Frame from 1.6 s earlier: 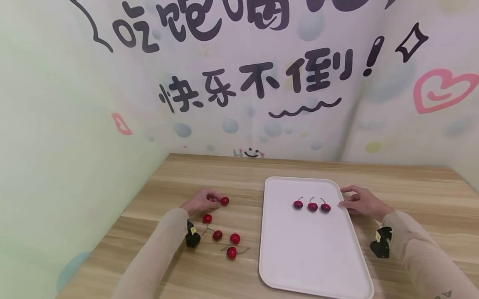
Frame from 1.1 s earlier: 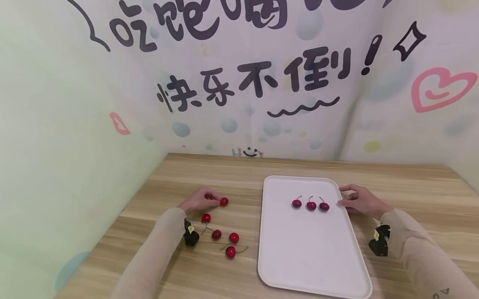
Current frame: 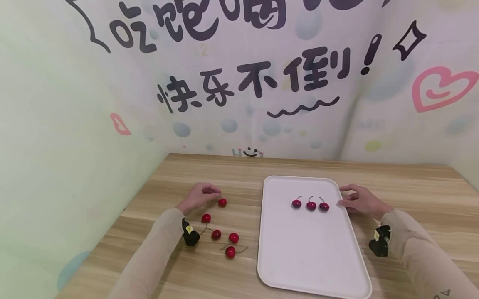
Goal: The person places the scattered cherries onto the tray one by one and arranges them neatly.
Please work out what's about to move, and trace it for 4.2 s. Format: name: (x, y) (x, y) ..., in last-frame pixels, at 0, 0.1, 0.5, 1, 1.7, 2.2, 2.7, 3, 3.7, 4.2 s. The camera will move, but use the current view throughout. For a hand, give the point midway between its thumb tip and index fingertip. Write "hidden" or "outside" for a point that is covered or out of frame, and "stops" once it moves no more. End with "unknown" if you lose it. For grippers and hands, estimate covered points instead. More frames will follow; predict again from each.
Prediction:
red cherry with stem: (222, 203) (221, 203) (226, 203) (250, 207) (278, 204) (280, 204) stops
left hand: (220, 193) (219, 194) (225, 192) (248, 197) (277, 193) (284, 193) stops

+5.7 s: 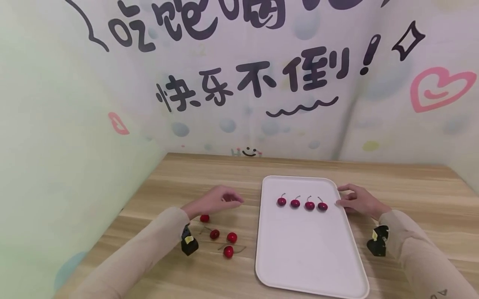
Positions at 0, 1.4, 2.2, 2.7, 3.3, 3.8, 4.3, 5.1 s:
red cherry with stem: (204, 218) (204, 218) (205, 216) (206, 215) (200, 210) (218, 211) (265, 220) (317, 225)
left hand: (241, 204) (210, 221) (216, 224) (216, 223) (211, 215) (228, 204) (270, 209) (319, 214)

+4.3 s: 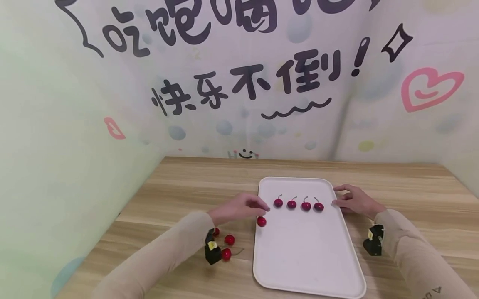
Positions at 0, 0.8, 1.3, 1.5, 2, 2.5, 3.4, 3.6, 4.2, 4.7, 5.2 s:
red cherry with stem: (261, 222) (313, 226) (324, 232) stops
left hand: (266, 211) (314, 215) (322, 220) (323, 221) (322, 221) (322, 221) (321, 224) (322, 226) (319, 225) (276, 209) (232, 210)

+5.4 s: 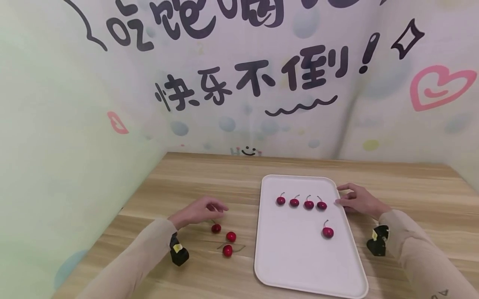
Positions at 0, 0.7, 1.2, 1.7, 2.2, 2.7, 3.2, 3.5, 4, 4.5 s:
red cherry with stem: (216, 228) (216, 228) (221, 224) (224, 221) (224, 219) (224, 221) (222, 222) (221, 224) (223, 213) (256, 220)
left hand: (225, 212) (212, 219) (211, 220) (216, 211) (221, 207) (222, 207) (222, 207) (222, 210) (223, 201) (256, 203)

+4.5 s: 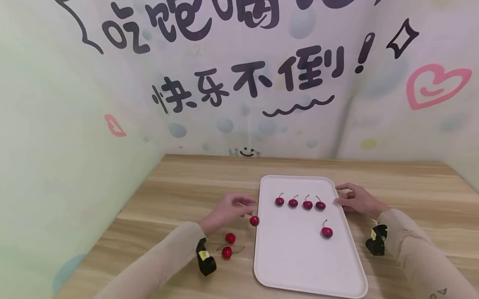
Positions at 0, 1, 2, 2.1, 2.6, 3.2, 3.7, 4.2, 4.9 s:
red cherry with stem: (254, 221) (311, 235) stops
left hand: (254, 204) (313, 221) stops

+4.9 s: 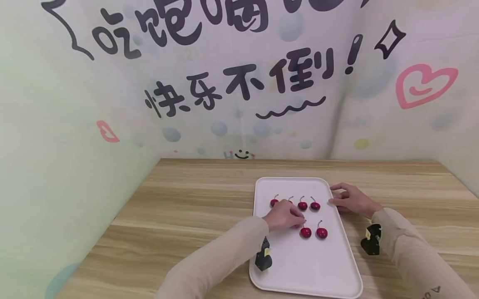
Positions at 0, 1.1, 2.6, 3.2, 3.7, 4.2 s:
red cherry with stem: (224, 239) (224, 239) (224, 229) stops
left hand: (304, 221) (232, 220) (223, 229) (223, 228) (232, 245) (236, 255)

